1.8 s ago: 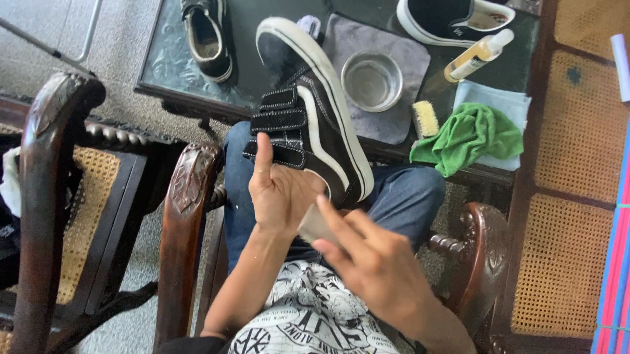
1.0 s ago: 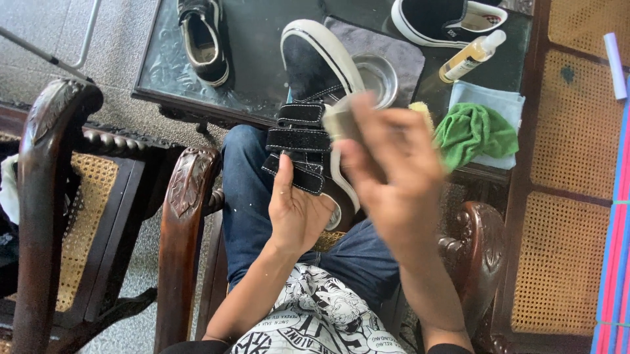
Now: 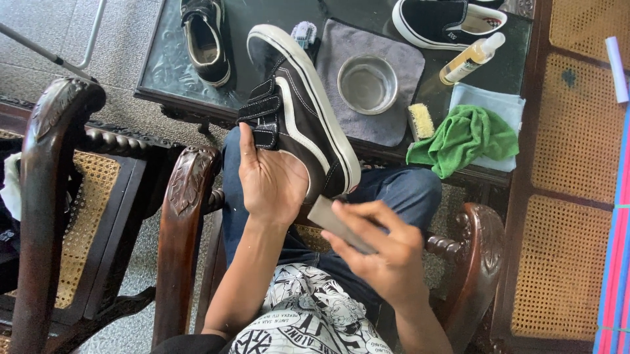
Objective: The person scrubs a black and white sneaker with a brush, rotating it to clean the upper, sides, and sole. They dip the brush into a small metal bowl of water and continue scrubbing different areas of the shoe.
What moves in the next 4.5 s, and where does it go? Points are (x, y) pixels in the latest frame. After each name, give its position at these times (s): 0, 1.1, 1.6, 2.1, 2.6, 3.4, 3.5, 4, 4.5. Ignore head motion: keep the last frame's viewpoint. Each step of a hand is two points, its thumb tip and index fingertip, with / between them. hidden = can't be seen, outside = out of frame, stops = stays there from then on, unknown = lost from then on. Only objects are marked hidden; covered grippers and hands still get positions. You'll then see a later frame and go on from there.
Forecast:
black and white velcro-strap sneaker: (300, 116) (328, 155) (301, 143) (322, 169) (325, 192) (322, 147) (333, 141) (314, 140) (333, 151)
wooden block brush with pale bristles: (343, 226) (379, 186) (349, 171) (377, 222) (368, 168) (347, 163) (338, 182) (343, 153) (391, 178)
left hand: (244, 122)/(284, 96) (319, 164)/(324, 138) (308, 173)/(335, 174) (298, 165)/(311, 190) (257, 169)/(343, 194) (264, 148)/(335, 130) (243, 151)/(326, 124) (263, 174)/(338, 127) (248, 167)/(337, 127)
right hand: (329, 231)/(335, 205) (393, 191)/(377, 158) (324, 169)/(337, 147) (376, 239)/(397, 204) (378, 164)/(364, 149) (337, 175)/(352, 144) (329, 198)/(348, 175) (330, 156)/(340, 129) (389, 191)/(410, 167)

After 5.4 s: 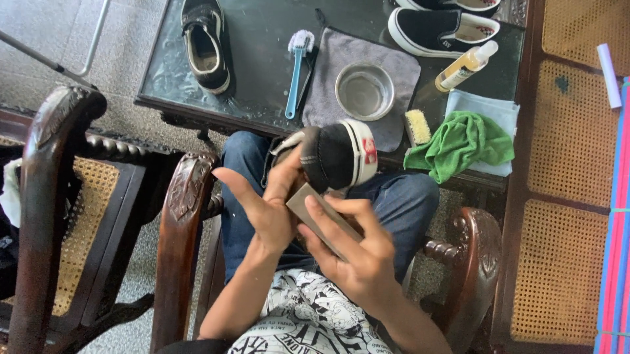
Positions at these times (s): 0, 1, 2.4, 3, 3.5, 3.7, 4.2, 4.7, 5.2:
black and white velcro-strap sneaker: (330, 155) (325, 136) (335, 139) (339, 144) (340, 156) (350, 163) (341, 167) (310, 167) (306, 161)
wooden block brush with pale bristles: (325, 221) (342, 176) (372, 176) (401, 176) (434, 174) (433, 192) (447, 182) (349, 178) (347, 192)
left hand: (223, 179)/(328, 137) (205, 162)/(315, 129) (267, 148)/(282, 125) (278, 156)/(290, 131) (280, 161)/(295, 144) (278, 162)/(295, 143) (288, 171)/(327, 153) (315, 187)/(319, 169) (304, 176)/(335, 165)
right hand: (306, 227)/(310, 203) (331, 189)/(372, 175) (369, 181)/(391, 164) (387, 184)/(420, 174) (438, 183)/(429, 171) (466, 193)/(448, 158) (412, 170)/(456, 149) (323, 205)/(338, 169) (321, 234)/(334, 206)

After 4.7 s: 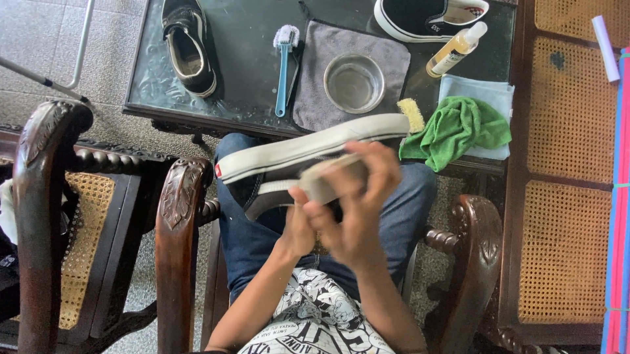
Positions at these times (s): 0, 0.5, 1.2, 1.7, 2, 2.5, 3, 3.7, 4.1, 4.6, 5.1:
black and white velcro-strap sneaker: (300, 167) (293, 162) (310, 164) (299, 160) (298, 157) (308, 151) (321, 149) (305, 158) (326, 154) (321, 163) (315, 166)
wooden block brush with pale bristles: (333, 179) (332, 193) (354, 168) (354, 150) (348, 158) (339, 162) (337, 169) (387, 138) (361, 219) (381, 210) (390, 202)
left hand: (306, 187)/(311, 168) (290, 178)/(324, 164) (260, 169)/(318, 148) (330, 161)/(334, 142) (308, 157)/(325, 139) (277, 151)/(322, 142) (256, 151)/(304, 132) (256, 168)/(300, 141) (273, 169)/(300, 150) (308, 183)/(304, 161) (312, 180)/(298, 145)
right hand: (308, 209)/(322, 171) (308, 238)/(320, 208) (328, 185)/(340, 166) (346, 157)/(360, 136) (341, 173)/(354, 148) (323, 192)/(336, 163) (312, 198)/(325, 176) (370, 147)/(387, 128) (317, 217)/(359, 211) (346, 180)/(368, 202) (345, 180)/(377, 198)

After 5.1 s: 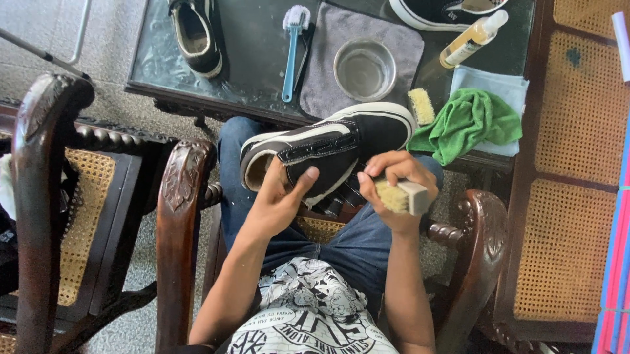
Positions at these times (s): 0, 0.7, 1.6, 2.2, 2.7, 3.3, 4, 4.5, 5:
black and white velcro-strap sneaker: (325, 155) (312, 135) (322, 122) (333, 82) (339, 80) (352, 98) (334, 77) (337, 88) (342, 93)
wooden block brush with pale bristles: (402, 196) (335, 153) (335, 160) (382, 137) (397, 144) (399, 134) (369, 162) (371, 160) (381, 167)
left hand: (321, 170)/(307, 133) (295, 165)/(298, 145) (285, 138)/(316, 123) (297, 121)/(337, 97) (303, 128)/(332, 106) (343, 133)/(374, 111) (291, 133)/(320, 98) (307, 137)/(344, 116) (334, 133)/(367, 110)
right hand: (355, 171)/(388, 192) (329, 143)/(360, 129) (325, 165)/(325, 132) (379, 137)/(394, 114) (396, 137)/(407, 119) (397, 125)/(404, 113) (366, 163)/(376, 140) (366, 160)/(383, 137) (379, 163)/(391, 142)

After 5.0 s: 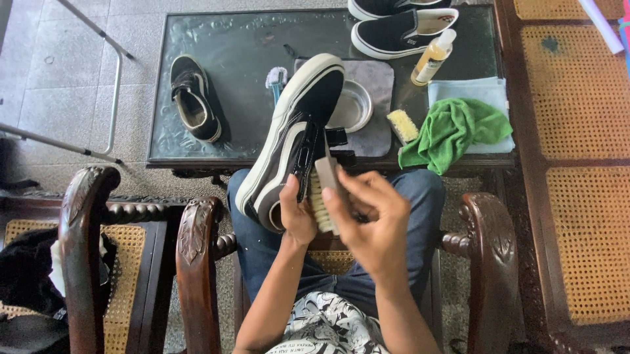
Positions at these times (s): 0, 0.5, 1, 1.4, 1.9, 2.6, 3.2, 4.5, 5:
black and white velcro-strap sneaker: (293, 140) (292, 138) (293, 142) (287, 144) (291, 144) (292, 150) (298, 146) (302, 148) (305, 129)
wooden block brush with pale bristles: (327, 195) (330, 197) (330, 183) (326, 182) (334, 161) (334, 193) (338, 182) (330, 174) (348, 166)
left hand: (294, 173)/(319, 148) (291, 178)/(310, 150) (291, 181)/(313, 153) (282, 185)/(305, 165) (288, 184)/(306, 151) (288, 185)/(310, 163) (292, 182)/(319, 157) (275, 178)/(299, 152) (260, 160)/(287, 134)
right hand: (321, 192)/(334, 172) (325, 194)/(334, 175) (333, 179)/(345, 162) (317, 185)/(331, 163) (325, 161)/(341, 143) (322, 197)/(335, 172) (332, 181)/(349, 158) (324, 180)/(331, 158) (340, 171)/(345, 152)

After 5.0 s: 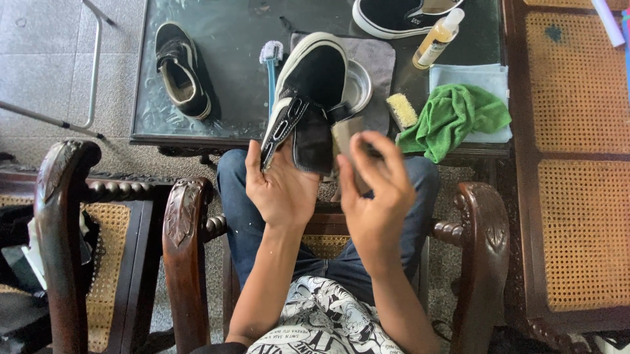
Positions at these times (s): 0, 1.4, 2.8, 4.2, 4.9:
black and white velcro-strap sneaker: (305, 110) (318, 136) (322, 164) (319, 154) (325, 147)
wooden block brush with pale bristles: (351, 152) (344, 155) (397, 122) (321, 172) (323, 173)
left hand: (255, 142)/(285, 115) (266, 151)/(308, 130) (319, 200)/(319, 167) (314, 222)/(312, 183) (316, 218)/(315, 177)
right hand: (343, 157)/(349, 138) (365, 174)/(365, 144) (367, 127)/(397, 110) (319, 186)/(307, 164) (324, 191)/(323, 173)

